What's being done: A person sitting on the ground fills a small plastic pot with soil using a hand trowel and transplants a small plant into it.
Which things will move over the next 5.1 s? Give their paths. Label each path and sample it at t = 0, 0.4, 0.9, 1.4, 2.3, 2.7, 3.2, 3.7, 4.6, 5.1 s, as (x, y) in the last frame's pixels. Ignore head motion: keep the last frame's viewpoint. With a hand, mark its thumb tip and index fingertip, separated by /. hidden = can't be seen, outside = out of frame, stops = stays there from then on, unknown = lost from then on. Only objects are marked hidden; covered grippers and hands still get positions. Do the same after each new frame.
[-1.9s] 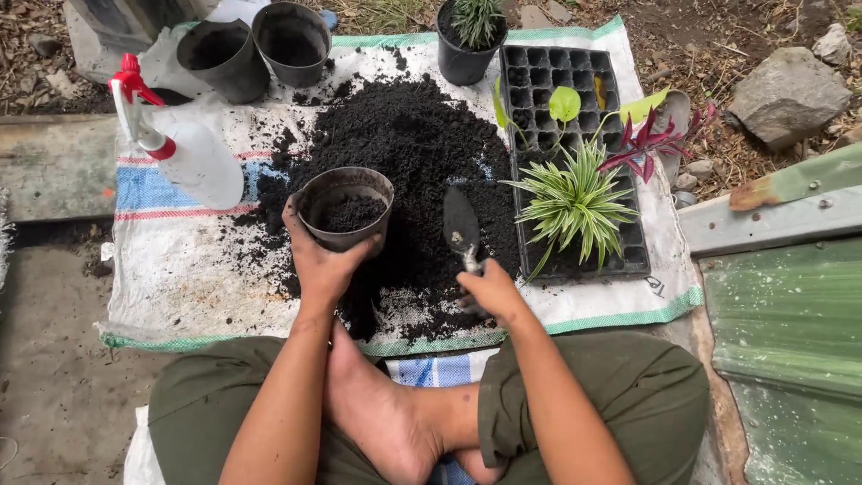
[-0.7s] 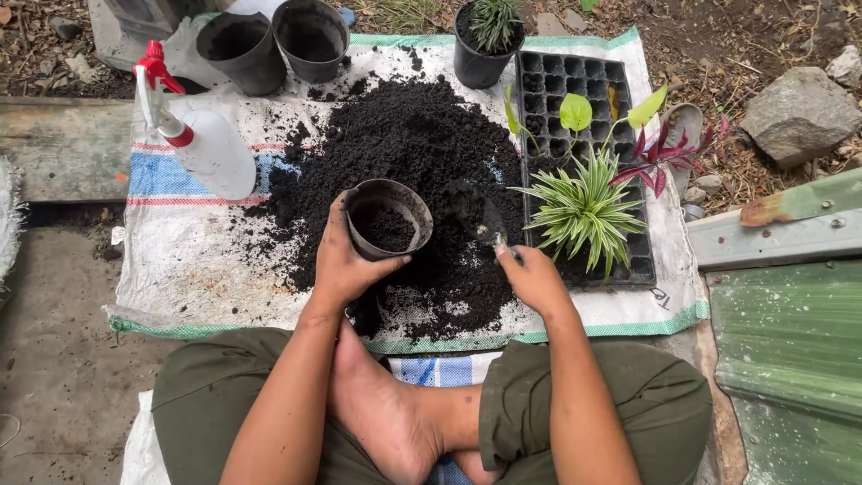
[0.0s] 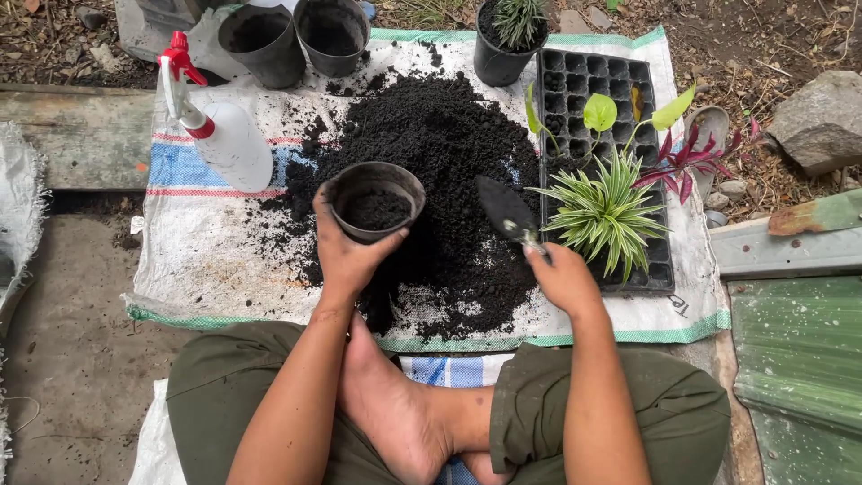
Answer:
small black plastic pot: (376, 203) (362, 198) (396, 217) (341, 196) (393, 211) (361, 201) (363, 203) (377, 206) (380, 206) (391, 210)
metal hand trowel: (513, 222) (487, 247) (484, 218) (514, 230) (466, 225) (502, 221) (471, 233) (457, 216) (473, 226) (483, 196)
left hand: (411, 235)/(341, 184) (397, 223)/(322, 181) (421, 256)/(367, 188) (369, 213)/(297, 193) (418, 250)/(363, 185) (399, 229)/(326, 183) (398, 234)/(330, 187) (406, 239)/(342, 184) (407, 242)/(345, 186) (416, 248)/(359, 185)
right hand: (528, 255)/(533, 261) (486, 275)/(495, 276) (492, 251)/(495, 251) (515, 264)/(526, 260) (475, 254)/(479, 240) (515, 255)/(525, 247) (478, 260)/(479, 257) (464, 245)/(470, 234) (485, 244)/(478, 254) (494, 232)/(495, 222)

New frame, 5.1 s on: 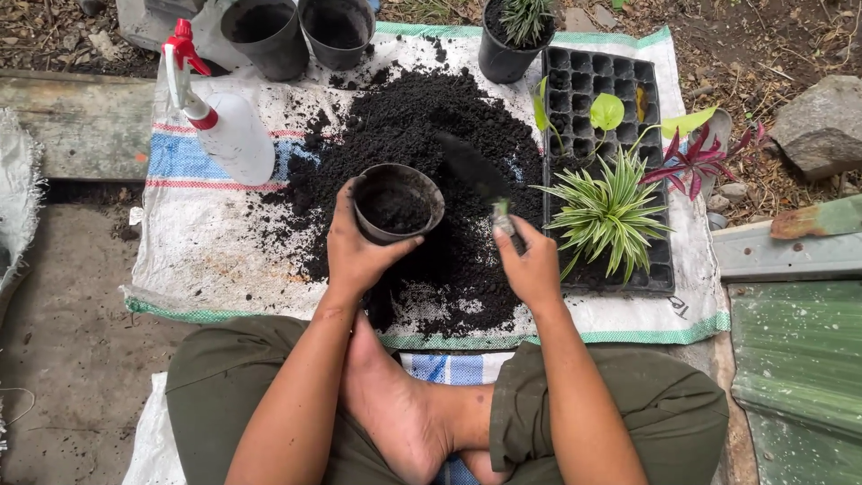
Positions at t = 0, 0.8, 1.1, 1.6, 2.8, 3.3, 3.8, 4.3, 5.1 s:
small black plastic pot: (397, 205) (396, 205) (396, 202) (363, 190) (405, 208) (382, 192) (408, 210) (351, 190) (398, 204)
metal hand trowel: (489, 193) (478, 213) (486, 191) (481, 233) (500, 190) (481, 236) (486, 216) (518, 222) (467, 216)
left hand: (422, 243)/(365, 179) (417, 239)/(360, 180) (419, 242)/(364, 182) (394, 214)/(321, 180) (424, 250)/(376, 185) (410, 227)/(341, 177) (428, 251)/(379, 186) (380, 207)/(308, 189) (425, 243)/(369, 186)
right hand: (499, 229)/(500, 219) (497, 235)/(484, 233) (493, 227)/(493, 218) (501, 260)/(500, 261) (513, 232)/(515, 223) (494, 264)/(493, 263) (510, 251)/(506, 235) (526, 255)/(532, 251) (489, 256)/(492, 237)

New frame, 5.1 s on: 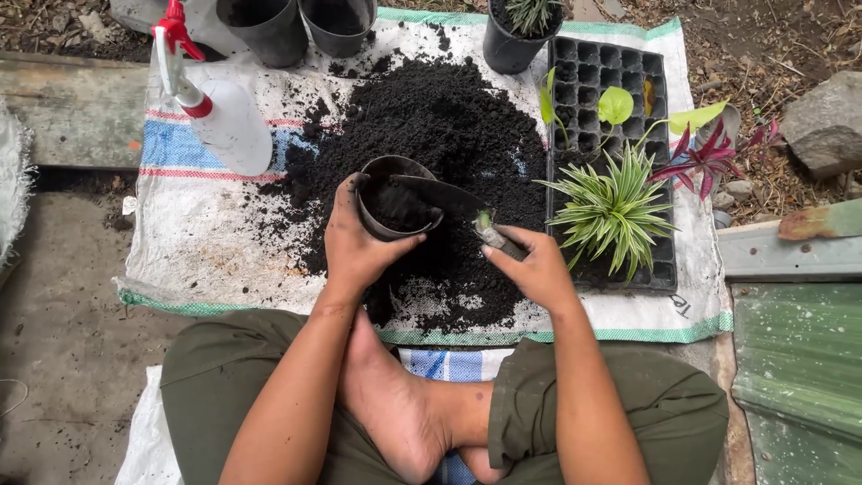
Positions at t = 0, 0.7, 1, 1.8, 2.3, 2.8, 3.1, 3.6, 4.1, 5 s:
small black plastic pot: (397, 199) (407, 202) (405, 204) (402, 200) (401, 200) (398, 200) (396, 199) (380, 191) (391, 199) (399, 200)
metal hand trowel: (467, 213) (524, 224) (528, 227) (488, 234) (525, 232) (535, 233) (501, 236) (549, 221) (549, 227) (516, 258)
left hand: (425, 239)/(367, 181) (427, 246)/(376, 184) (425, 248)/(376, 184) (423, 243)/(374, 183) (423, 241)/(371, 182) (419, 238)/(367, 183) (420, 238)/(366, 183) (409, 218)/(348, 178) (416, 230)/(360, 183) (422, 233)/(367, 184)
right hand: (489, 254)/(492, 234) (504, 257)/(523, 255) (509, 254)/(527, 253) (488, 254)/(479, 261) (516, 249)/(508, 253) (512, 252)/(512, 256) (496, 253)/(488, 257) (528, 248)/(533, 256) (530, 247)/(530, 259) (517, 271)/(506, 280)

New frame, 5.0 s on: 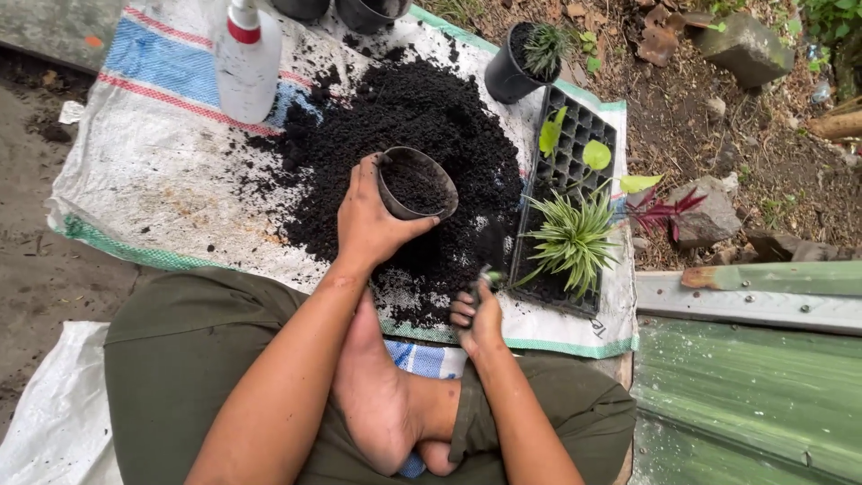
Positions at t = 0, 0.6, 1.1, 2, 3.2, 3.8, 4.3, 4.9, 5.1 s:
small black plastic pot: (416, 186) (415, 184) (435, 203) (440, 213) (417, 205) stops
metal hand trowel: (489, 268) (477, 254) (478, 223) (473, 244) (526, 228) (487, 212) (525, 214) (463, 221) (483, 206)
left hand: (432, 223)/(385, 162) (429, 223)/(385, 159) (443, 249)/(412, 172) (438, 229)/(420, 176) (395, 176)/(398, 162) stops
right hand: (487, 280)/(477, 287) (473, 270)/(460, 274) (461, 241)/(455, 249) (470, 274)/(466, 270) (503, 259)/(509, 258) (477, 247)/(474, 237) (509, 248)/(510, 243) (471, 243)/(453, 235) (482, 238)/(469, 230)

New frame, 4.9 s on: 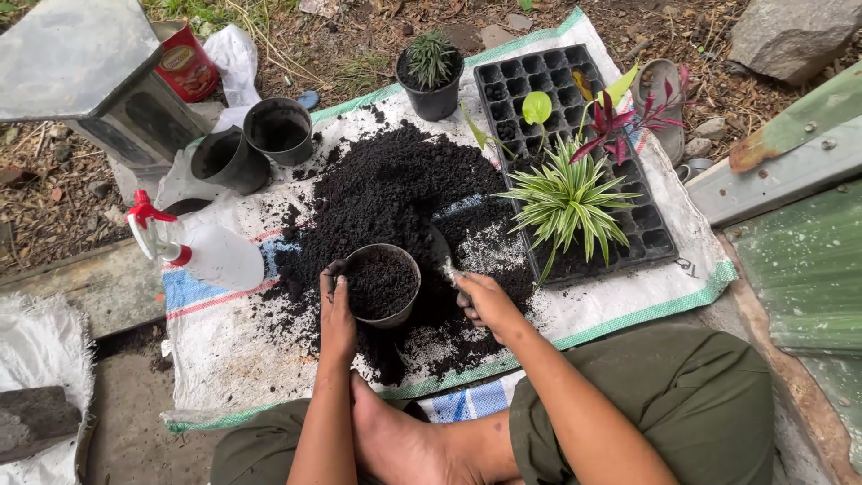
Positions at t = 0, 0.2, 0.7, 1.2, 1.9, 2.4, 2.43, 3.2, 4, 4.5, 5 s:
metal hand trowel: (444, 261) (446, 240) (489, 212) (441, 263) (434, 229) (467, 235) (461, 242) (439, 241) (509, 253) (471, 268) (453, 239)
left hand: (343, 282)/(348, 265) (345, 281)/(349, 265) (337, 279)/(350, 263) (336, 284)/(349, 266) stops
right hand: (459, 277)/(450, 276) (460, 270)/(453, 267) (492, 250)/(497, 243) (461, 279)/(452, 282) (455, 266)/(449, 259) (481, 268)/(484, 254) (475, 276)/(476, 262) (474, 276)/(467, 263) (530, 283)/(539, 269) (492, 282)/(495, 278) (497, 276)/(497, 258)

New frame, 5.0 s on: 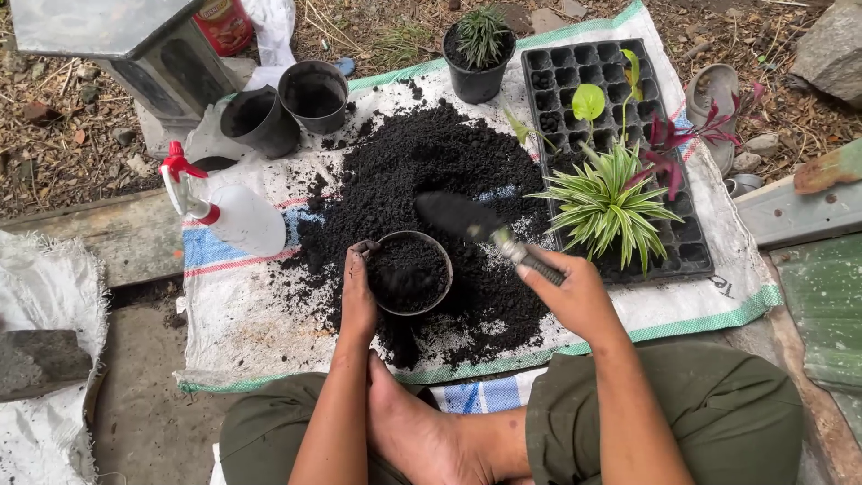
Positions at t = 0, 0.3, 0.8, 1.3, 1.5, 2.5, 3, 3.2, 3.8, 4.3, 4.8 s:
small black plastic pot: (408, 272) (407, 274) (408, 272) (411, 279) (410, 279) (415, 289) (457, 328) (458, 324) (448, 337) (433, 316) (422, 345)
metal hand trowel: (485, 229) (530, 221) (468, 248) (477, 244) (486, 228) (489, 230) (495, 231) (495, 231) (495, 231) (490, 234) (536, 292)
left hand: (356, 259)/(379, 251) (357, 259)/(380, 253) (358, 262)/(377, 257) (367, 261)/(382, 249) (366, 261)/(381, 249) (372, 269)/(384, 249) (429, 301)/(435, 283) (427, 297)/(429, 298) (426, 315)/(417, 289) (394, 307)/(396, 299) (395, 313)/(402, 304)
right hand: (529, 272)/(529, 254) (541, 259)/(551, 244) (485, 287)/(489, 270) (520, 291)/(513, 259) (523, 277)/(522, 245) (483, 263)/(474, 256) (484, 268)/(472, 270) (485, 296)/(482, 290) (481, 333)/(476, 310) (500, 278)/(525, 259) (580, 315)/(597, 293)

